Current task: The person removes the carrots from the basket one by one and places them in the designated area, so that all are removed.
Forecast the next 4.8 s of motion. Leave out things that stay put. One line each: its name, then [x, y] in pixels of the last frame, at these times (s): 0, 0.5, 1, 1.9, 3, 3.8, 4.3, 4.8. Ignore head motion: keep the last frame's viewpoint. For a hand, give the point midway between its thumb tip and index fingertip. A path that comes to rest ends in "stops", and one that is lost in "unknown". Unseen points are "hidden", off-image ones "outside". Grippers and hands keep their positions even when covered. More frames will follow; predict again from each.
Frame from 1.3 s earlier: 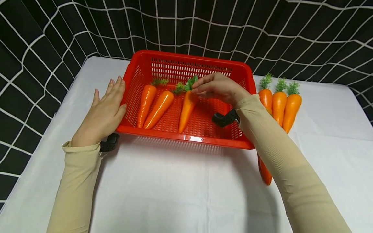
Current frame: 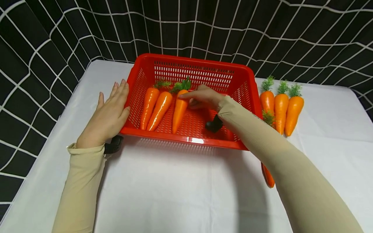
carrot with broad green leaves: [180, 109] [179, 103] [185, 97] [235, 101] [295, 111] [308, 116] [315, 133] [299, 151]
right hand: [192, 101] [188, 94] [195, 86] [246, 92] [306, 102] [322, 108] [325, 123] [303, 136]

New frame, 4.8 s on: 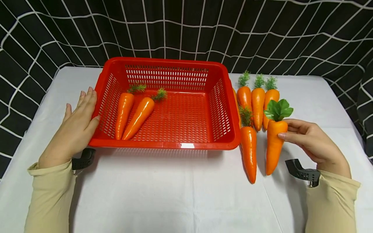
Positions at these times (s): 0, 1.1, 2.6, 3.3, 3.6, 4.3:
carrot with broad green leaves: [274, 144] [260, 152] [261, 155] [259, 155] [260, 157] [244, 146]
right hand: [277, 129] [266, 136] [269, 139] [267, 140] [270, 140] [278, 133]

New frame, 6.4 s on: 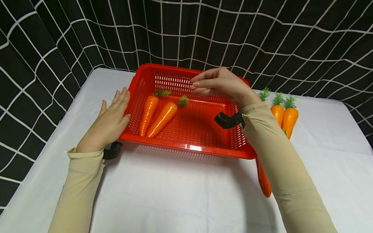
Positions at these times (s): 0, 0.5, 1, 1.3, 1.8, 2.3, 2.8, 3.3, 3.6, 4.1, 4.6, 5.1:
carrot with long feathery leaves: [163, 119] [163, 119] [163, 119] [160, 117] [158, 115] [154, 112] [153, 110] [160, 107] [166, 101] [180, 92] [203, 93] [225, 94]
right hand: [201, 86] [185, 95] [184, 112] [178, 110] [172, 107] [168, 103] [165, 102] [170, 98] [176, 93] [192, 83] [213, 86] [235, 89]

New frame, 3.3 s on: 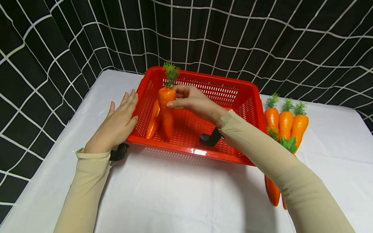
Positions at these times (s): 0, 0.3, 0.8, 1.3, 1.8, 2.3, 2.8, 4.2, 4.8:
carrot with long feathery leaves: [167, 110] [174, 104] [189, 95] [213, 97] [236, 98] [252, 106] [267, 114] hidden [327, 154]
right hand: [177, 101] [184, 96] [201, 87] [222, 90] [244, 93] [260, 102] [275, 112] unknown

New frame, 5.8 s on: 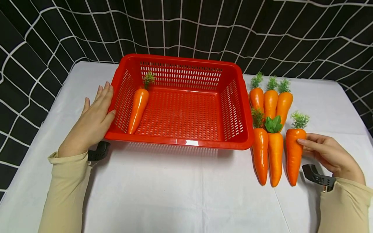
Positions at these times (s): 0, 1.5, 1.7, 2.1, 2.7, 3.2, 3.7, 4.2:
carrot with long feathery leaves: [294, 153] [291, 158] [292, 158] [284, 158] stops
right hand: [295, 138] [294, 140] [297, 139] [301, 132] [285, 109] [261, 95] [217, 73] [176, 67]

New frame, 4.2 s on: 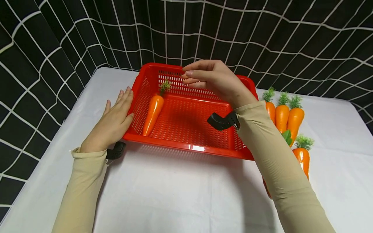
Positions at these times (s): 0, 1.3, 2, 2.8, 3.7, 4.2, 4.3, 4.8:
carrot with short feathery leaves: [153, 114] [153, 114] [146, 110] [160, 108] [203, 92] [217, 87] [221, 86] [238, 82]
right hand: [194, 77] [170, 107] [157, 106] [169, 102] [212, 86] [226, 83] [228, 83] [244, 80]

